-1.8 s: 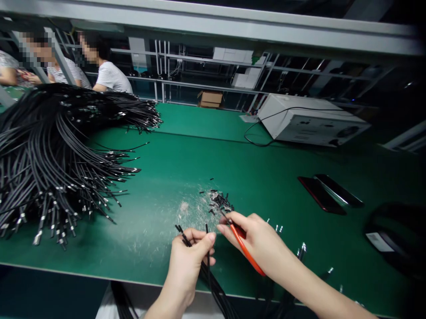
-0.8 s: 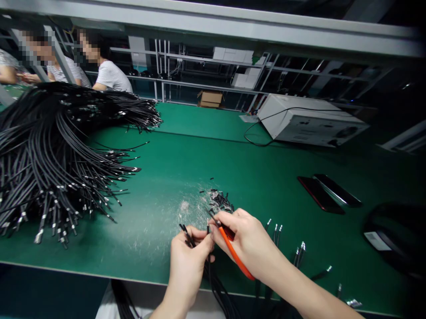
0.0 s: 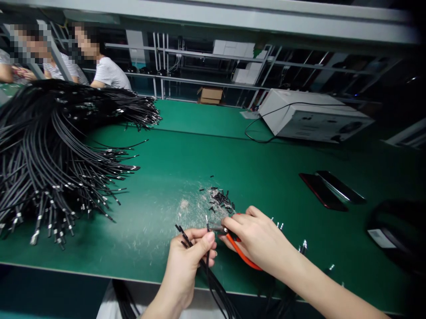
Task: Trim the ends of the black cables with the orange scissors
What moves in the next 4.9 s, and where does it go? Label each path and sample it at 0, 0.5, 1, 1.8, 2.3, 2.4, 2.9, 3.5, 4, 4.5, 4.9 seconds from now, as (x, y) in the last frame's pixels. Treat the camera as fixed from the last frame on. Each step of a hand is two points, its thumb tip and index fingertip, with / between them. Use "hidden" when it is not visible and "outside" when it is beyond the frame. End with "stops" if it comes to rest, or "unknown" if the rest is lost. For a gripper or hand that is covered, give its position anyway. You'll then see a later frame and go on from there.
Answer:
orange-handled scissors: (233, 239) (231, 231) (228, 231) (234, 230) (232, 230) (232, 235) (230, 231) (240, 239) (303, 251) (226, 231) (220, 212)
small bunch of black cables: (202, 263) (201, 265) (201, 260) (201, 261) (200, 261) (200, 261) (203, 264) (209, 264) (212, 259) (204, 266) (202, 267)
left hand: (215, 232)/(211, 231) (217, 234)/(211, 235) (214, 229)/(209, 230) (212, 231)/(209, 233) (209, 229)/(210, 232) (210, 229)/(210, 232) (216, 232)/(213, 236) (226, 239)/(223, 241) (216, 237)/(208, 235) (221, 239)/(212, 243) (217, 236)/(212, 242)
right hand: (223, 231)/(230, 233) (230, 220)/(231, 227) (225, 219)/(229, 226) (211, 219)/(212, 225) (218, 221)/(219, 216) (222, 223)/(222, 220) (230, 218)/(225, 219) (218, 223)/(220, 234) (286, 231)/(295, 238) (205, 221)/(208, 228) (215, 201)/(215, 206)

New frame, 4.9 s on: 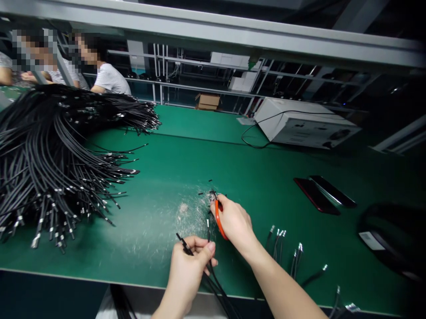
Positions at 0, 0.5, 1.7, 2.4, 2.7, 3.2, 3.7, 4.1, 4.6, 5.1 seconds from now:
orange-handled scissors: (218, 215) (229, 235) (228, 242) (225, 239) (226, 239) (232, 233) (240, 237) (241, 239) (232, 238) (228, 234)
left hand: (217, 238)/(211, 245) (216, 236)/(215, 240) (213, 236)/(214, 244) (211, 234)/(212, 239) (211, 232)/(212, 236) (212, 233)/(217, 240) (221, 243)/(229, 250) (219, 235)/(215, 244) (218, 234)/(216, 243) (218, 231)/(213, 237)
right hand: (214, 205)/(214, 209) (206, 218)/(209, 229) (226, 231)/(226, 237) (224, 227)/(225, 233) (224, 228)/(226, 233) (209, 225)/(211, 233) (216, 231)/(221, 244) (226, 226)/(226, 224) (235, 226)/(233, 232) (229, 223)/(233, 229)

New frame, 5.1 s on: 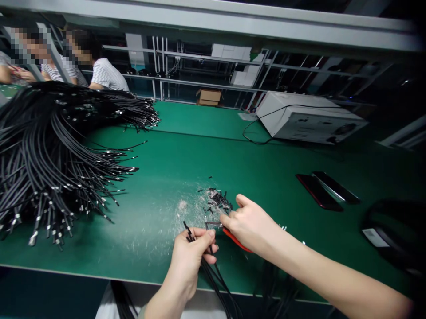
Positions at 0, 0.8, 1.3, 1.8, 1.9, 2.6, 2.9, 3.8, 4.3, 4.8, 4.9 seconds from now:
orange-handled scissors: (228, 231) (224, 236) (237, 228) (235, 239) (240, 237) (234, 233) (238, 233) (242, 239) (233, 235) (229, 230) (229, 229)
left hand: (216, 228)/(211, 234) (215, 226)/(206, 235) (216, 233)/(210, 237) (217, 233)/(211, 238) (219, 233)/(211, 238) (217, 233)/(212, 242) (217, 234)/(210, 239) (221, 240)/(215, 239) (212, 233)/(212, 237) stops
right hand: (229, 221)/(232, 226) (212, 224)/(218, 233) (215, 221)/(217, 227) (224, 228)/(229, 229) (220, 225)/(225, 226) (210, 221)/(210, 230) (213, 220)/(211, 225) (217, 229)/(216, 233) (224, 224)/(224, 221) (229, 219)/(223, 217) (229, 217)/(227, 221)

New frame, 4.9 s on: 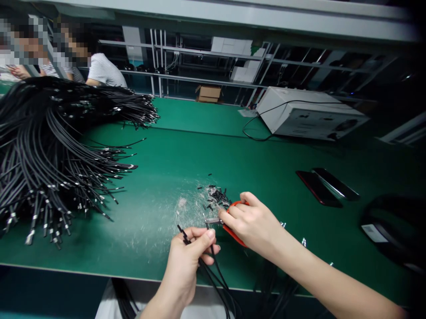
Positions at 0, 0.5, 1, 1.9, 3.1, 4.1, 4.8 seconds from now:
orange-handled scissors: (228, 226) (228, 218) (229, 227) (276, 235) (230, 237) (240, 243) (233, 235)
small bunch of black cables: (202, 262) (202, 258) (202, 259) (210, 258) (205, 259) (206, 264) (207, 266)
left hand: (214, 229)/(212, 235) (213, 225)/(208, 229) (215, 229)/(210, 231) (219, 238)/(217, 232) (220, 235)/(215, 238) (217, 235)/(215, 237) (220, 237)/(218, 236)
right hand: (228, 214)/(226, 218) (217, 209)/(223, 215) (209, 215)/(212, 227) (264, 216)/(269, 225) (206, 225)/(212, 233) (223, 238)/(235, 230) (231, 225)/(235, 230)

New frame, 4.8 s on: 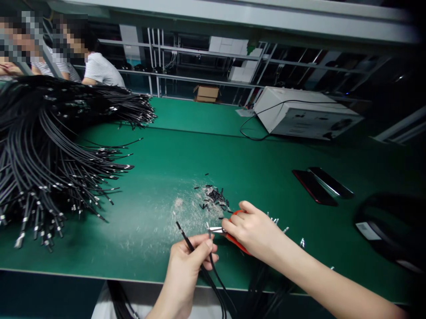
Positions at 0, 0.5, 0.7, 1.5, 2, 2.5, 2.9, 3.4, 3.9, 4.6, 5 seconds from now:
orange-handled scissors: (229, 235) (231, 230) (229, 228) (232, 233) (235, 243) (229, 236) (228, 234) (229, 234) stops
left hand: (215, 237)/(214, 236) (213, 232)/(211, 231) (215, 235)/(210, 232) (216, 237)/(210, 235) (212, 234)/(204, 231) (214, 238)/(207, 233) (214, 237)/(208, 233) (216, 235)/(205, 232) (217, 238)/(208, 232) (218, 240)/(214, 239) (220, 241)/(216, 241)
right hand: (227, 224)/(231, 229) (218, 221)/(227, 228) (206, 221)/(209, 227) (209, 226)/(211, 231) (219, 231)/(218, 230) (224, 227)/(228, 229) (225, 224)/(232, 230) (223, 227)/(228, 227) (211, 225)/(215, 229) (223, 223)/(225, 224) (231, 223)/(228, 228)

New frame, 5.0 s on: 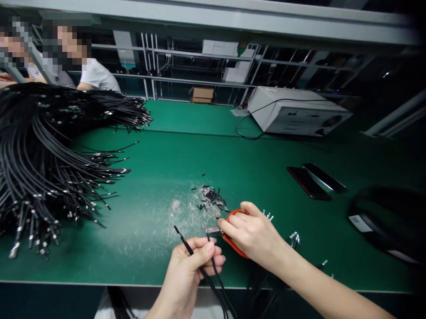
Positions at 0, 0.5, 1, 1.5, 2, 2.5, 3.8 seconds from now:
orange-handled scissors: (228, 234) (232, 239) (240, 227) (221, 225) (209, 213) (219, 242) (221, 241)
small bunch of black cables: (202, 269) (202, 268) (205, 261) (200, 265) (198, 264) (202, 266) (197, 266)
left hand: (217, 241)/(214, 241) (218, 242)/(213, 243) (209, 238)/(214, 233) (212, 242)/(205, 244) (208, 239)/(204, 239) (211, 242)/(213, 243) (207, 239)/(204, 239)
right hand: (227, 223)/(225, 228) (207, 233)/(210, 240) (235, 209)/(234, 206) (197, 219)/(207, 226) (203, 200)/(208, 204) (206, 226)/(214, 238) (218, 230)/(223, 235)

